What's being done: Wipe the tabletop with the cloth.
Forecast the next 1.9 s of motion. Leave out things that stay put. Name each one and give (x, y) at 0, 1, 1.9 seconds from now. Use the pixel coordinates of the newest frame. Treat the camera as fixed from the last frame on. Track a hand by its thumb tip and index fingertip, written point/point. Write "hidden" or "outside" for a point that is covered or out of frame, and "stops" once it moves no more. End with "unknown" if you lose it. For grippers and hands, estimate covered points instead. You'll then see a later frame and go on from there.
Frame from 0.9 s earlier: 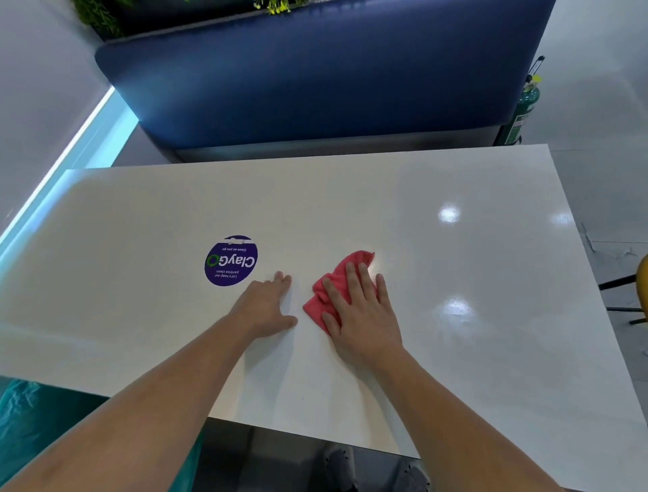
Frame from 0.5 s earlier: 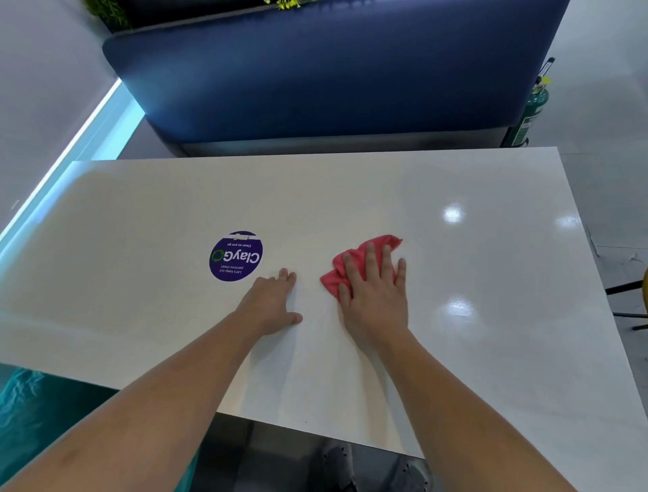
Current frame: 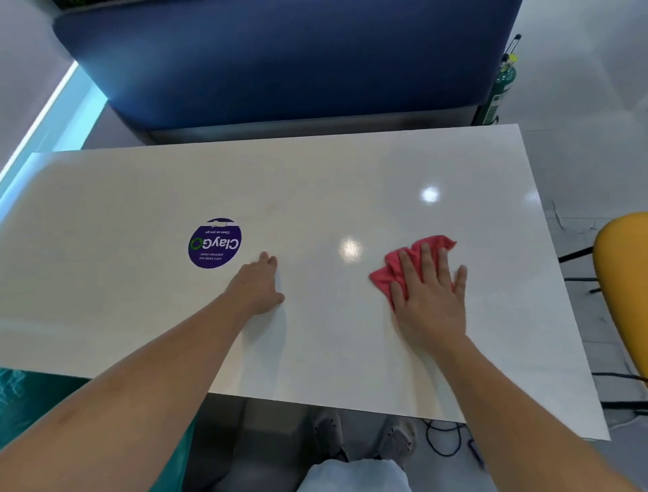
red cleaning cloth: (410, 267) (458, 305) outside
left hand: (281, 292)/(270, 258) (466, 275)/(458, 278) outside
right hand: (401, 281)/(409, 252) (476, 286)/(476, 271) outside

